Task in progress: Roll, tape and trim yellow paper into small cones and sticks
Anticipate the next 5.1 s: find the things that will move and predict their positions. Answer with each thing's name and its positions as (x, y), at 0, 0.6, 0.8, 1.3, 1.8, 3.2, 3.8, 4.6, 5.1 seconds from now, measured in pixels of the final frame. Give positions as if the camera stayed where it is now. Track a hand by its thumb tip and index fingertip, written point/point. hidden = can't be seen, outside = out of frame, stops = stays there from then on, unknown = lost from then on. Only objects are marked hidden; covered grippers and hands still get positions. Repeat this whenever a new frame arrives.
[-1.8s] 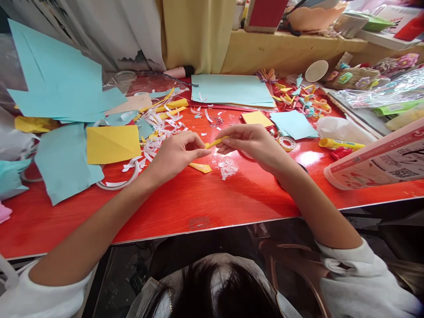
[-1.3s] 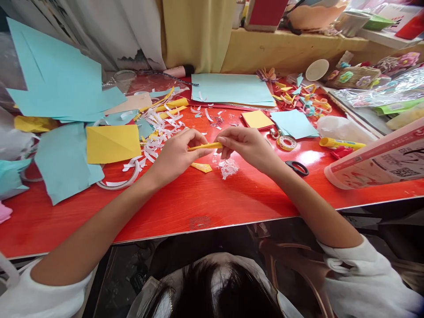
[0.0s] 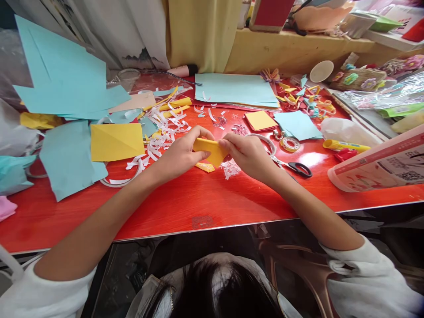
yellow paper square rolled into a thin cone: (210, 150) (211, 155) (212, 159) (211, 162) (211, 163) (214, 166) (214, 171) (218, 171) (221, 179)
left hand: (208, 154)/(213, 146) (211, 151)/(209, 145) (214, 152)/(209, 151) (215, 156)/(200, 157) (209, 151)/(205, 160) (213, 149)/(213, 153) (216, 153)/(214, 157) (217, 156)/(213, 163) (216, 170)/(218, 174)
right hand: (218, 144)/(221, 151) (219, 148)/(210, 137) (210, 159)/(210, 139) (220, 143)/(221, 150) (215, 151)/(216, 151) (214, 156)/(219, 165) (207, 173)/(213, 167) (221, 176)/(222, 181) (234, 183)/(227, 191)

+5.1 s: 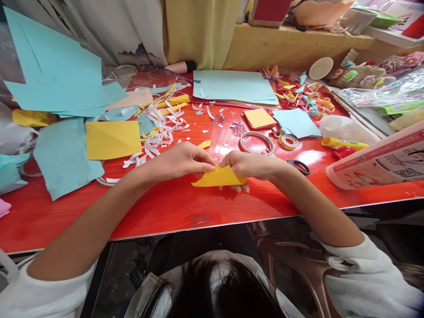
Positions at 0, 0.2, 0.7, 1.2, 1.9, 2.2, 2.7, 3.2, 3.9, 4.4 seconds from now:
yellow paper square rolled into a thin cone: (219, 178) (217, 183) (216, 179) (213, 176) (216, 166) (216, 164) (216, 162) (218, 159) (218, 160) (216, 161)
left hand: (214, 168)/(216, 172) (213, 172)/(214, 178) (213, 172)/(211, 175) (209, 168)/(205, 174) (209, 162)/(206, 168) (210, 159)/(207, 165) (211, 156)/(208, 163) (210, 156)/(209, 163) (213, 157)/(211, 163) (215, 160)/(210, 165)
right hand: (232, 181)/(224, 189) (231, 185)/(227, 193) (225, 182)/(225, 189) (216, 178)/(223, 183) (221, 157)/(216, 164) (217, 151)/(214, 158) (219, 148)/(214, 153) (226, 152)/(219, 155) (220, 154)/(216, 157) (219, 154)/(215, 158)

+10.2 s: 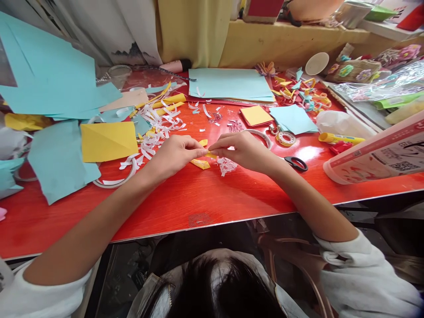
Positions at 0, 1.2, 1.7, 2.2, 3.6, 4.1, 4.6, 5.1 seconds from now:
yellow paper square rolled into a thin cone: (210, 155) (274, 77) (284, 67) (282, 65) (274, 77) (272, 78) (245, 94) (244, 93)
thin white tape roll: (256, 140) (257, 136) (253, 149) (254, 149) hidden (242, 149) stops
left hand: (208, 151)/(204, 156) (249, 137)/(245, 140) (255, 131)/(252, 126) (266, 127)/(258, 127) (265, 131)/(259, 91) (252, 130)/(258, 98) (241, 110)/(243, 111) (241, 113)/(244, 112)
right hand: (214, 151)/(209, 155) (277, 89)/(268, 100) (287, 86)/(271, 90) (288, 87)/(271, 87) (276, 92)/(266, 98) (272, 92)/(262, 98) (249, 104)/(242, 111) (247, 103)/(241, 112)

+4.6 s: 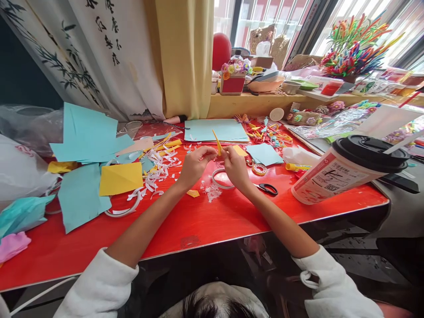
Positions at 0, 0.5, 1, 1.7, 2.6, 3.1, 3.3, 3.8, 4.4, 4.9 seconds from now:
left hand: (216, 155)/(218, 155) (217, 157)/(220, 156) (217, 157)/(221, 149) (212, 153)/(214, 144) (210, 153)/(206, 162) (203, 160)/(198, 163) (201, 162)/(197, 163) (199, 162)/(196, 163) (200, 159)/(192, 162) (199, 156)/(194, 168)

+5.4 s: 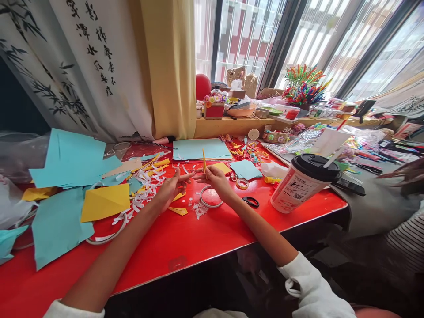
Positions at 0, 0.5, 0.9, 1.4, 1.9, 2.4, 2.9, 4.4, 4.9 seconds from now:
left hand: (182, 170)/(194, 175) (180, 169)/(196, 175) (176, 167)/(194, 172) (177, 169)/(196, 172) (178, 169)/(196, 171) (168, 174)/(165, 177) (173, 183)/(170, 188) (152, 193)/(165, 194) (156, 197)/(159, 196)

